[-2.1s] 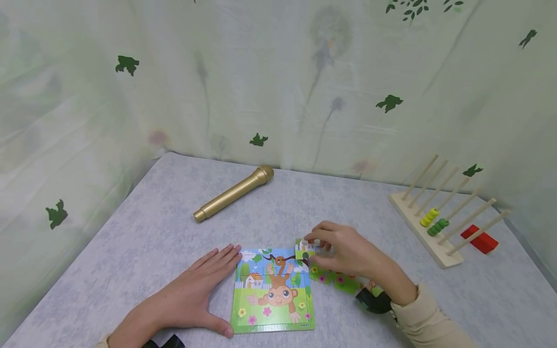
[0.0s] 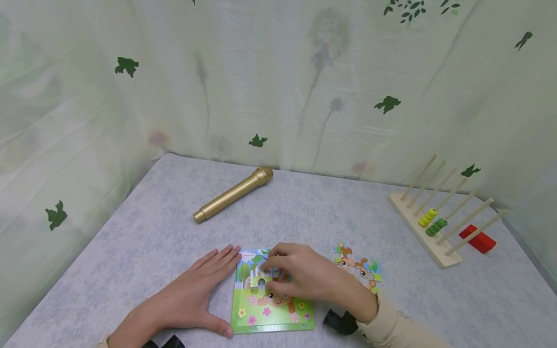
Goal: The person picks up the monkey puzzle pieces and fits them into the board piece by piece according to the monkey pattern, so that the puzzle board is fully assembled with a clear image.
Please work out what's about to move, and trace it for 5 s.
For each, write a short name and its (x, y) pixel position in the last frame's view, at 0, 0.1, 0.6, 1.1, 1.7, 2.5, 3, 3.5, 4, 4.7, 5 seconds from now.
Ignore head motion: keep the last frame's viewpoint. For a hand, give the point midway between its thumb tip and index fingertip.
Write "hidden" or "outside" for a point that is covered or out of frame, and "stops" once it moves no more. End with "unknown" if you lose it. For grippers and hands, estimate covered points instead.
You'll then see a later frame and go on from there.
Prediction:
right hand: (256, 279) (254, 281) (249, 288) (246, 292) (248, 292) (263, 281) (274, 276) (288, 272) (303, 262) (321, 254) (327, 252)

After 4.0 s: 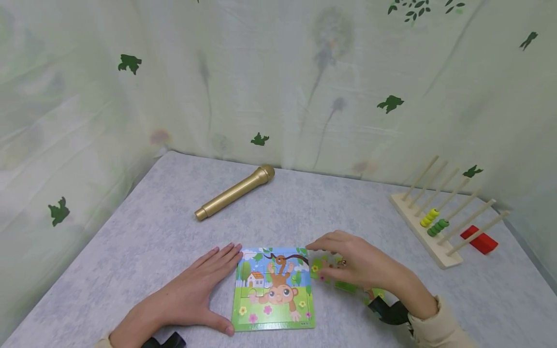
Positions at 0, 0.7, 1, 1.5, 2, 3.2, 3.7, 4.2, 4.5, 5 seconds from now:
puzzle piece with monkey eye and body: (346, 257) (346, 257) (346, 257) (346, 257) (346, 258) (345, 257) (336, 259) (325, 261) (319, 264) (313, 266)
right hand: (305, 261) (322, 253) (328, 251) (334, 250) (335, 252) (335, 251) (328, 251) (317, 254) (311, 256) (305, 258)

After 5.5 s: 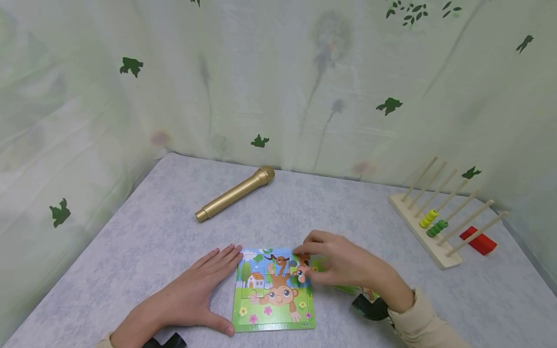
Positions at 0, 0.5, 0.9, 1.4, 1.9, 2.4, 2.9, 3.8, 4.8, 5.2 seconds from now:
puzzle piece with monkey eye and body: (299, 271) (291, 276) (283, 282) (278, 285) (275, 288) stops
right hand: (292, 264) (283, 268) (275, 274) (268, 283) (266, 285) (264, 286) (264, 287) (293, 275) (321, 268) (336, 266)

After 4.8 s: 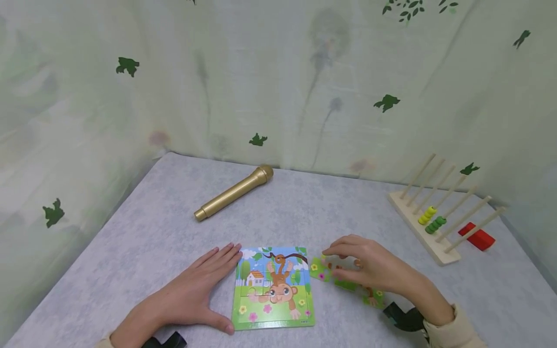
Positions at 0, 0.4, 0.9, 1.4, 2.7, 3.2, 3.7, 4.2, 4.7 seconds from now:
puzzle piece with monkey eye and ear: (368, 266) (368, 266) (368, 266) (368, 266) (366, 268) (366, 266) (361, 262) (348, 261) (326, 265)
right hand: (320, 266) (335, 264) (349, 259) (356, 263) (360, 265) (360, 263) (354, 262) (341, 259) (320, 263)

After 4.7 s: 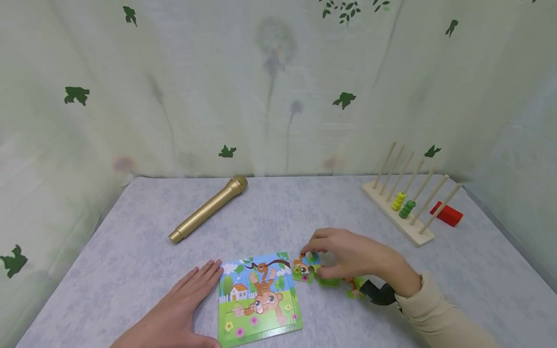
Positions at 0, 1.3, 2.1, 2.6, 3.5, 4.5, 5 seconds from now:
puzzle piece with monkey eye and ear: (308, 265) (280, 289) (278, 293) stops
right hand: (303, 264) (276, 288) (271, 290) (278, 283) (295, 269) stops

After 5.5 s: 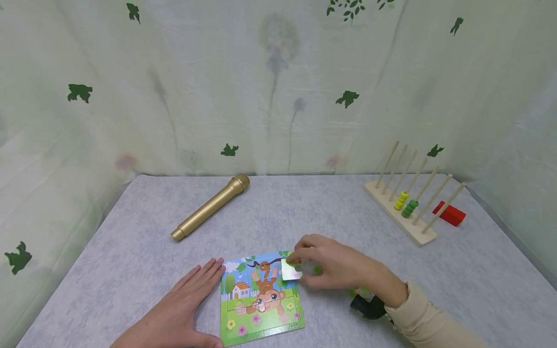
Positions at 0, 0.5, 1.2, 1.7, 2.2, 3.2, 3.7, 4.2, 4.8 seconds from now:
green puzzle piece with yellow and pink flowers: (292, 269) (278, 276) (260, 289) (246, 308) (241, 321) stops
right hand: (287, 271) (275, 278) (257, 291) (244, 307) (240, 321) (237, 323) (246, 311) (264, 295) (280, 284)

